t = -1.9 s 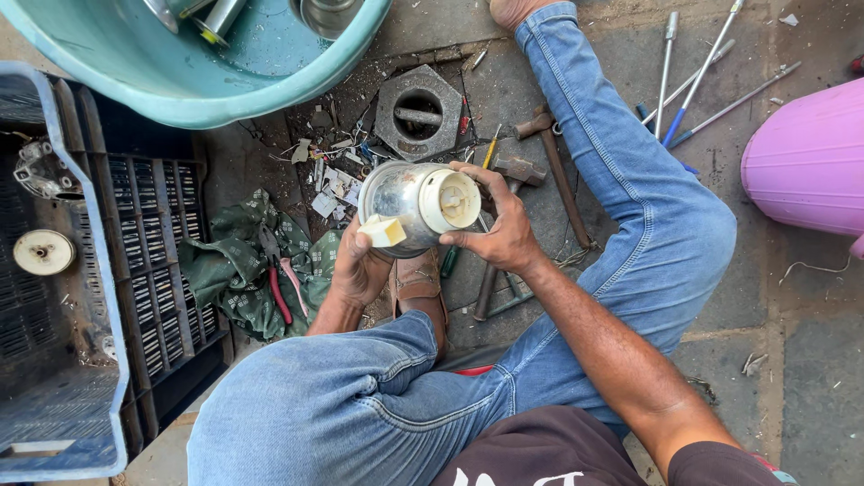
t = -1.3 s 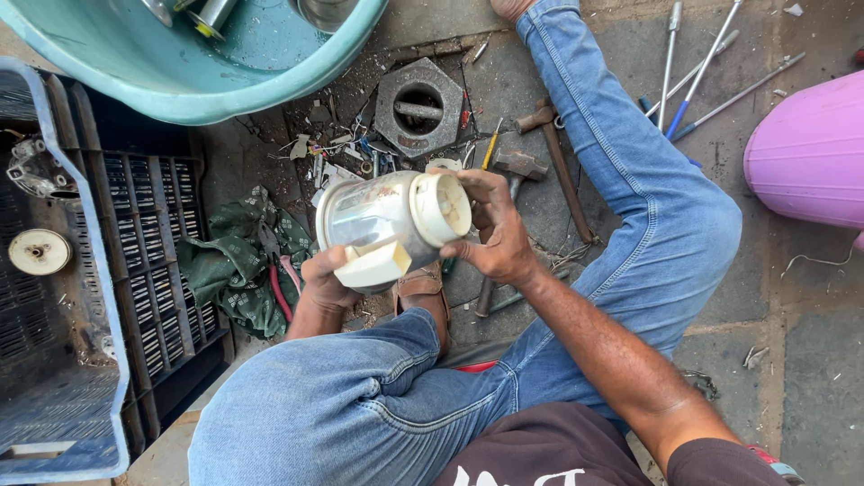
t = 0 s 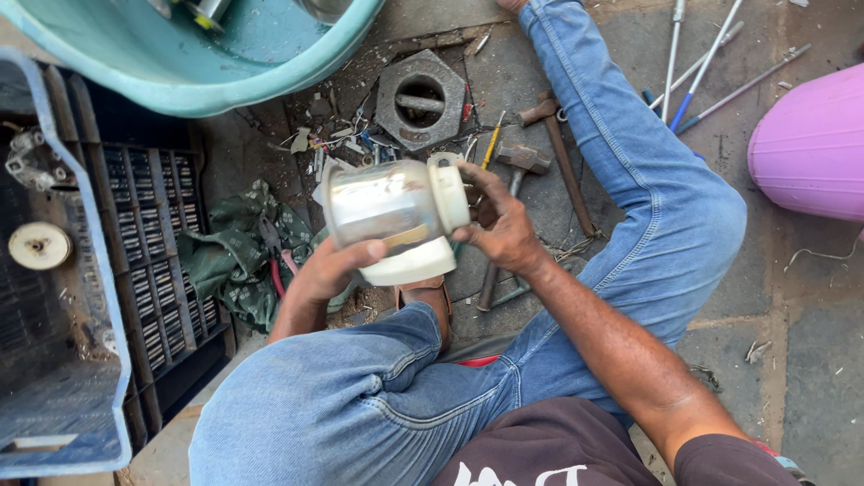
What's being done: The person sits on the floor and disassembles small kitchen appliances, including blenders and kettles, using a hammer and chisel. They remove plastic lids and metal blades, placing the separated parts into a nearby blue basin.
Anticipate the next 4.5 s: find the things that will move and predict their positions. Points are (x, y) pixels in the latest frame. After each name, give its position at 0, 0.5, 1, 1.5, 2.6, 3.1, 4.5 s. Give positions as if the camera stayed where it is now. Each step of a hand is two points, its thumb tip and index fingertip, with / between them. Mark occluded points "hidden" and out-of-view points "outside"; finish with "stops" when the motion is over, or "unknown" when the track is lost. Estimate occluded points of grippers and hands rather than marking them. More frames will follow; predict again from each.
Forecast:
steel mixer jar with cream handle: (383, 216) (498, 200) (483, 219) (479, 231) (377, 239) (371, 235) (400, 102)
cream plastic jar base: (448, 193) (459, 181) (470, 167) (483, 153) (431, 207) (424, 205) (397, 89)
metal-handled sledge hammer: (510, 196) (510, 196) (510, 196) (510, 196) (510, 196) (510, 196) (492, 237)
left hand: (376, 251)/(394, 221) (424, 248)/(398, 146) (413, 245)/(414, 172) (406, 249)/(438, 176) (435, 240)/(435, 195) (426, 238)/(422, 185) (416, 168)/(349, 107)
right hand: (456, 240)/(459, 172) (520, 169)/(478, 156) (519, 168)/(475, 158) (516, 173)/(470, 167) (439, 251)/(451, 192) (438, 246)/(448, 202) (469, 169)/(514, 147)

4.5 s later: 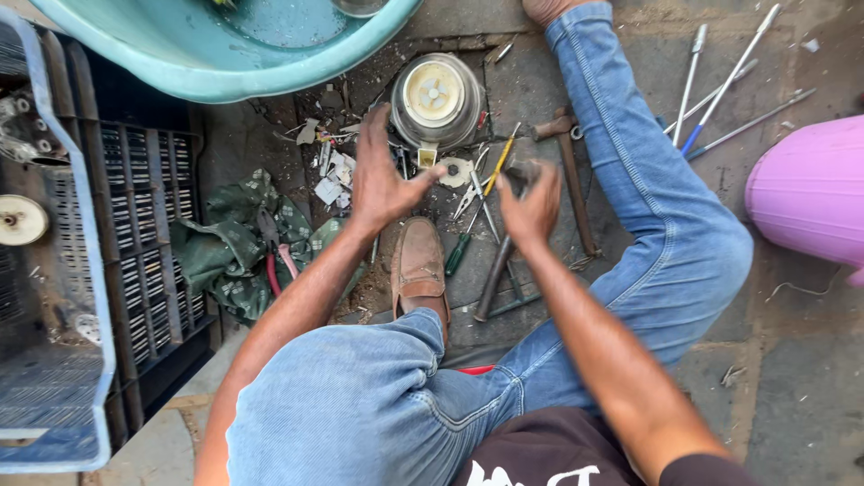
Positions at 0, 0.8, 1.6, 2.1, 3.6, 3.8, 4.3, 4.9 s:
steel mixer jar with cream handle: (435, 105) (430, 109) (439, 116) (453, 103) (434, 106) stops
cream plastic jar base: (433, 92) (433, 98) (445, 104) (462, 100) (432, 96) (430, 103) stops
metal-handled sledge hammer: (505, 246) (523, 221) (733, 109) (552, 140) (843, 23) (857, 66) (693, 29) (720, 3)
left hand: (443, 173)/(381, 105) (417, 156)/(403, 139) (418, 169)/(398, 148) (427, 166)/(405, 141) (405, 160)/(387, 141) (402, 167)/(385, 146) (405, 165)/(382, 138) (399, 164)/(383, 137)
right hand: (491, 177)/(537, 159) (500, 232)/(509, 225) (696, 195)/(651, 154) (570, 157)/(561, 173) (805, 156)/(721, 163) (722, 178)/(668, 167) (626, 162)/(591, 172) (685, 94)/(647, 111)

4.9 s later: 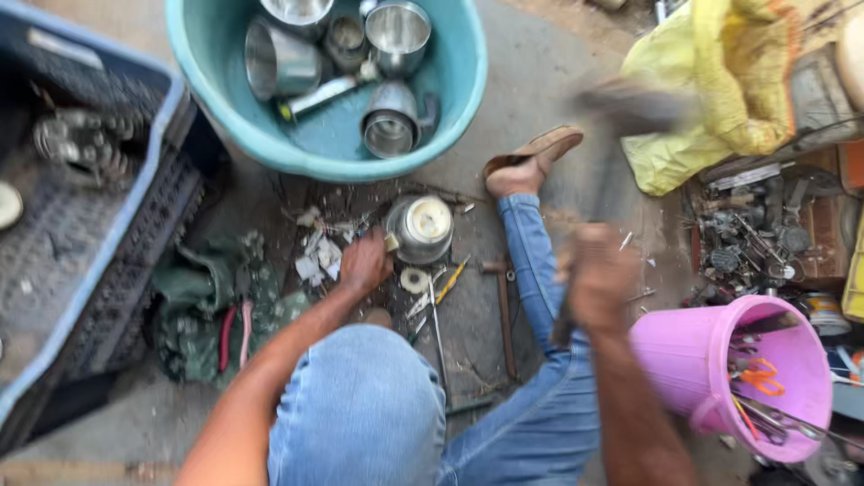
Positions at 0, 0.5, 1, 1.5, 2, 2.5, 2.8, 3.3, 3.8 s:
cream plastic jar base: (428, 219) (415, 222) (413, 273) (413, 273) (418, 277) (452, 305) (455, 298) (512, 288) (645, 336)
metal-handled sledge hammer: (605, 189) (498, 237) (547, 270) (465, 338) (456, 346) (447, 368) stops
left hand: (382, 257)/(376, 234) (381, 253)/(373, 230) (400, 266)/(384, 222) (400, 296)/(405, 287) (402, 290)/(383, 282) (428, 311)/(423, 296) (434, 306)/(428, 303) (442, 286)/(440, 277) (441, 245)/(442, 190)
right hand: (591, 227)/(570, 237) (498, 254)/(488, 271) (547, 294)/(523, 307) (448, 334)/(454, 347) (439, 357)/(457, 363) (443, 322)/(445, 309) (455, 315)/(457, 299) (468, 329)/(486, 276) (622, 350)/(546, 315)

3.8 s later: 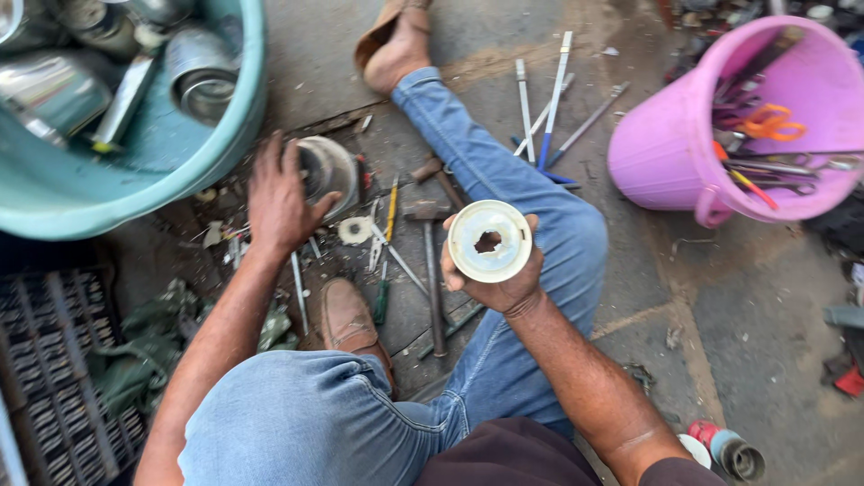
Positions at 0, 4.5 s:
steel mixer jar with cream handle: (324, 175) (353, 186)
left hand: (334, 197)/(291, 140) (335, 221)/(323, 190)
right hand: (544, 220)/(449, 225) (797, 365)/(809, 359)

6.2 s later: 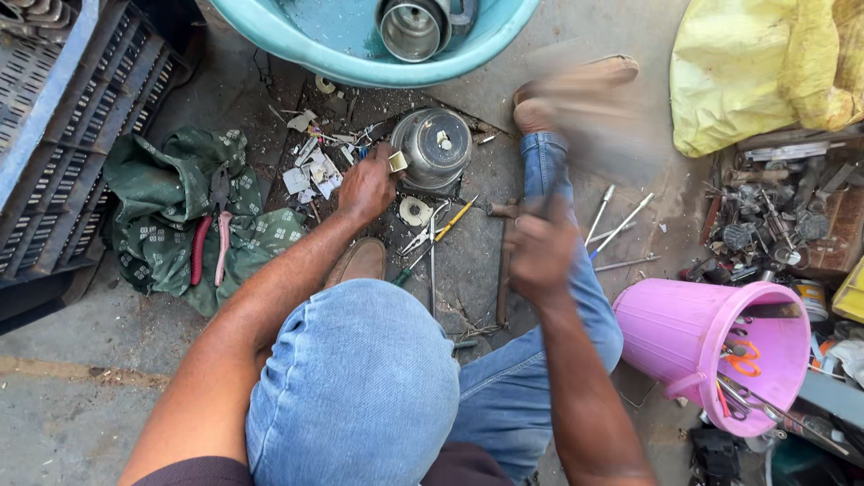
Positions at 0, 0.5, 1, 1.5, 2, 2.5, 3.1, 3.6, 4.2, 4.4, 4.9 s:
steel mixer jar with cream handle: (431, 147) (431, 141) (430, 158) (422, 147) (420, 145) (401, 174) (306, 198) (345, 217) (407, 231) (422, 223) (445, 220)
metal-handled sledge hammer: (560, 182) (749, 152) (723, 145) (558, 138) (487, 178) (476, 264) (459, 276) (461, 273) (469, 274) stops
left hand: (394, 175)/(389, 155) (392, 177)/(388, 152) (393, 184)/(384, 158) (381, 184)/(380, 155) (375, 181)/(371, 153) (358, 205)/(351, 191) (270, 248)/(289, 241) (303, 259)/(327, 250) (327, 258)/(347, 264) (338, 256)/(355, 268) (343, 246)/(351, 266)
right hand: (522, 228)/(517, 212) (582, 223)/(572, 211) (631, 213)/(612, 205) (555, 181)/(542, 205) (481, 214)/(487, 212) (461, 257)/(460, 276) (444, 277)/(453, 294) (441, 275)/(457, 280) (421, 270)/(426, 255) (447, 261)/(444, 261) (456, 247)/(455, 250)

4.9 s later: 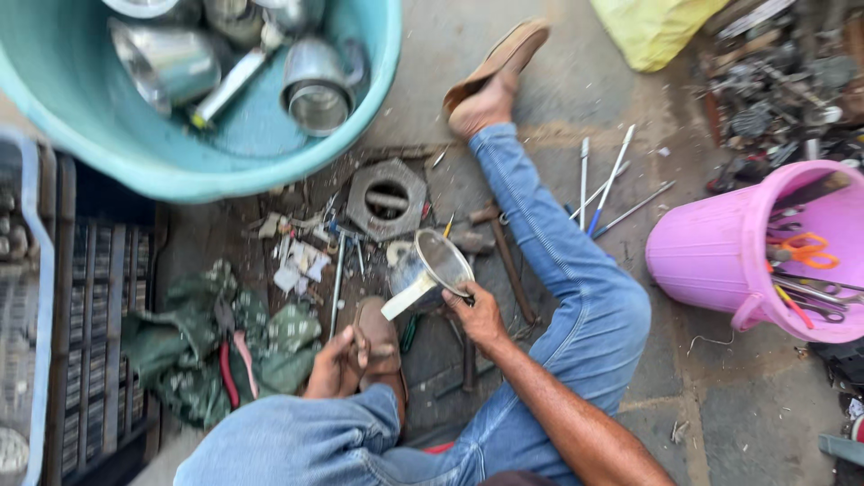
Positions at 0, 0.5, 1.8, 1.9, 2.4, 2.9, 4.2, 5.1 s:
steel mixer jar with dark base: (165, 63) (165, 63) (165, 63) (165, 63) (165, 63) (165, 63) (220, 111) (430, 309)
left hand: (345, 333)/(360, 348) (340, 329)/(353, 344) (355, 326)/(360, 330) (348, 323)/(352, 326) (313, 283)/(304, 282) (265, 166)/(241, 154) (191, 172)/(191, 171) (385, 321)/(401, 312)
right hand: (446, 291)/(450, 292) outside (437, 288)/(438, 282) (438, 289)/(439, 282) (436, 294)/(436, 288) (448, 303)/(448, 288) (449, 279)/(454, 252) (423, 351)/(452, 291)

